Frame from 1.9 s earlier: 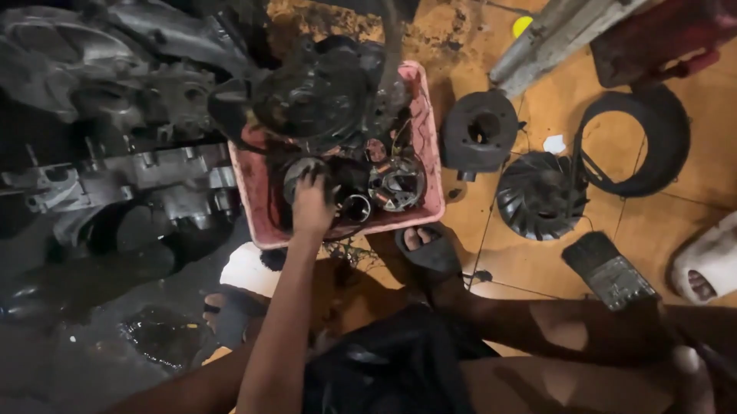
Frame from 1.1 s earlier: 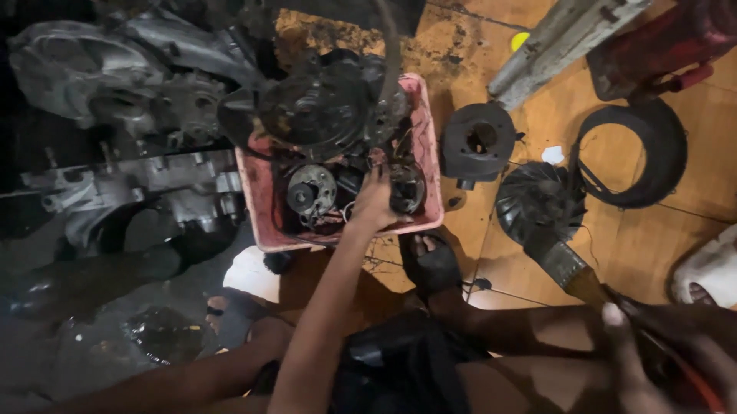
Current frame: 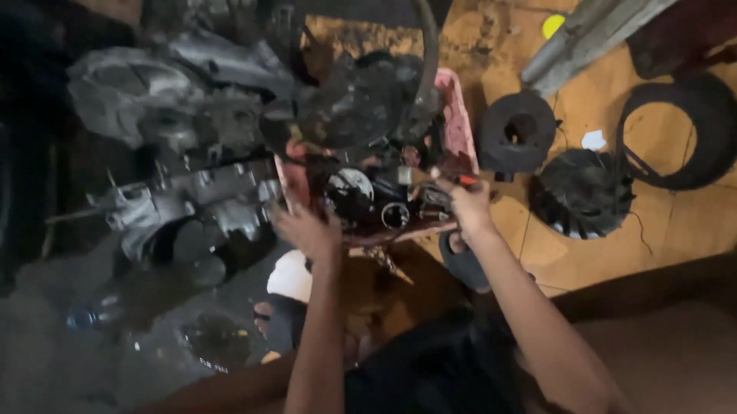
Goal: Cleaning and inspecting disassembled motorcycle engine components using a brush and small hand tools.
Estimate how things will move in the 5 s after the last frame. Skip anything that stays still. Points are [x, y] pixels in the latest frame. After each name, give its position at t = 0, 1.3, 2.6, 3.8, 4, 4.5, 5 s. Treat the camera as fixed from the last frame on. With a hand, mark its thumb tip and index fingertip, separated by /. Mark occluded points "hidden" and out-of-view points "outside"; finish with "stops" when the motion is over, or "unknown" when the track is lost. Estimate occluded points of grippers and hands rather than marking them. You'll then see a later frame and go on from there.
paintbrush with orange handle: [424, 177] [338, 152] [393, 140] [384, 120] [382, 117] [375, 117] [372, 129]
left hand: [324, 202]/[293, 184] [309, 220]/[288, 207] stops
right hand: [440, 175]/[449, 172] [361, 177]/[361, 163] [389, 156]/[393, 162] [396, 157]/[401, 142] [390, 156]/[397, 144] [360, 149]/[363, 157] [364, 148]/[372, 151]

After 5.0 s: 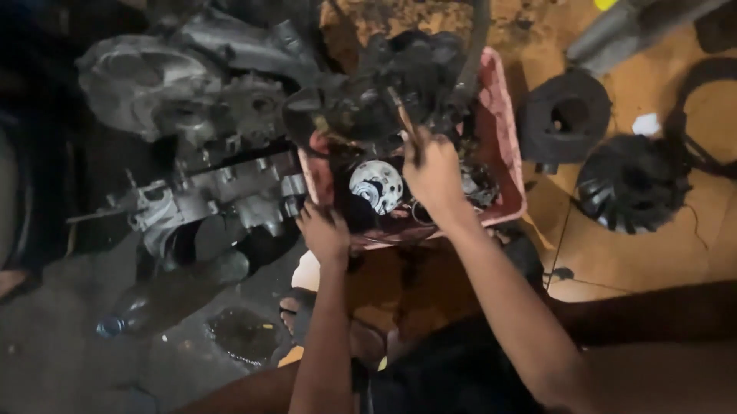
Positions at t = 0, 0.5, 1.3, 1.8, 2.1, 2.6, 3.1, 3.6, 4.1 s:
paintbrush with orange handle: [403, 116] [365, 140] [383, 156] [398, 158] [392, 152] [381, 152] [382, 147] [397, 147] [375, 148]
right hand: [394, 138]/[401, 140] [372, 170]/[376, 163] [398, 181]/[404, 169] [400, 172]/[402, 162] [392, 167]/[391, 156] [383, 154]/[382, 151] [387, 158]/[389, 145] [390, 155]/[387, 144] [382, 166]/[381, 152]

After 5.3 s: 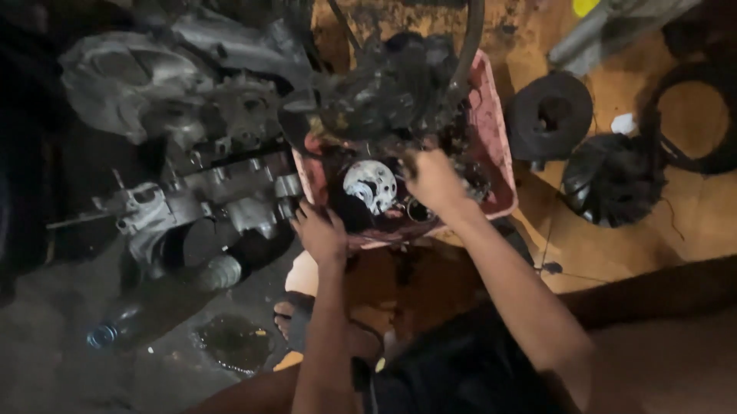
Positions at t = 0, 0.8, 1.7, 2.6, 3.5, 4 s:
paintbrush with orange handle: [401, 153] [422, 130] [430, 131] [400, 156] [438, 135] [447, 128]
right hand: [408, 180]/[410, 172] [423, 138]/[420, 137] [427, 148]/[437, 158] [406, 165]/[405, 173] [424, 147]/[429, 155] [444, 156]/[459, 145]

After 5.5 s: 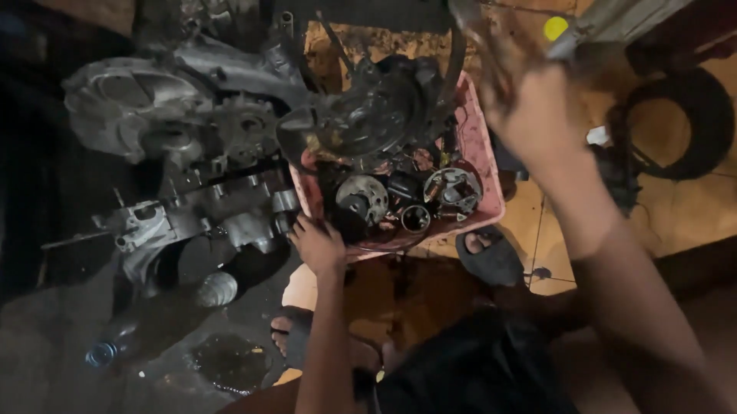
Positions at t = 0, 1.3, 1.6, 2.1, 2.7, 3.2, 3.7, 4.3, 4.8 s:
paintbrush with orange handle: [488, 55] outside [499, 119] [473, 128] [451, 85] [442, 100] [446, 90] [445, 97] [443, 85]
right hand: [499, 65]/[506, 31] [514, 32]/outside [505, 139]/[501, 126] [484, 146]/[501, 139] [455, 116]/[465, 108] [446, 128]/[452, 125] [441, 105]/[452, 113] [435, 106]/[441, 94] [446, 103]/[451, 93]

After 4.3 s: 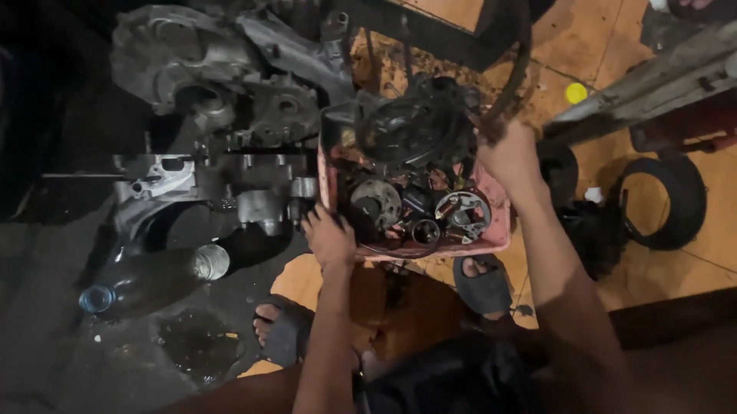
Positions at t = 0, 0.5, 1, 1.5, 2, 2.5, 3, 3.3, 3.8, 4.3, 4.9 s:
paintbrush with orange handle: [484, 127] [481, 116] [488, 112] [480, 127] [499, 95] [487, 85] [437, 78] [451, 100] [448, 105] [451, 108] [451, 101]
right hand: [474, 132]/[480, 123] [481, 132]/[486, 124] [505, 137]/[506, 138] [501, 158]/[505, 154] [497, 141]/[513, 129] [486, 106]/[480, 89] [465, 73]/[456, 81] [451, 131]/[456, 113] [447, 120]/[453, 115] [454, 135]/[459, 123] [449, 146]/[460, 138]

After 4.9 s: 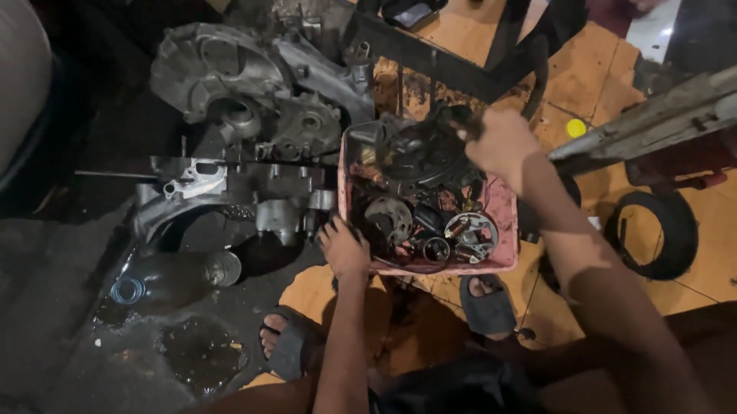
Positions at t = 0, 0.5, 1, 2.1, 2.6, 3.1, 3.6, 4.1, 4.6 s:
paintbrush with orange handle: [470, 127] [446, 152] [430, 149] [398, 152] [369, 179] [364, 179] [364, 179] [366, 186] [365, 178]
right hand: [467, 167]/[476, 161] [455, 173]/[458, 154] [434, 174]/[438, 159] [409, 186]/[413, 176] [381, 207]/[384, 199] [369, 195]/[376, 195] [368, 190]/[373, 167] [370, 195]/[370, 185] [366, 197]/[364, 192]

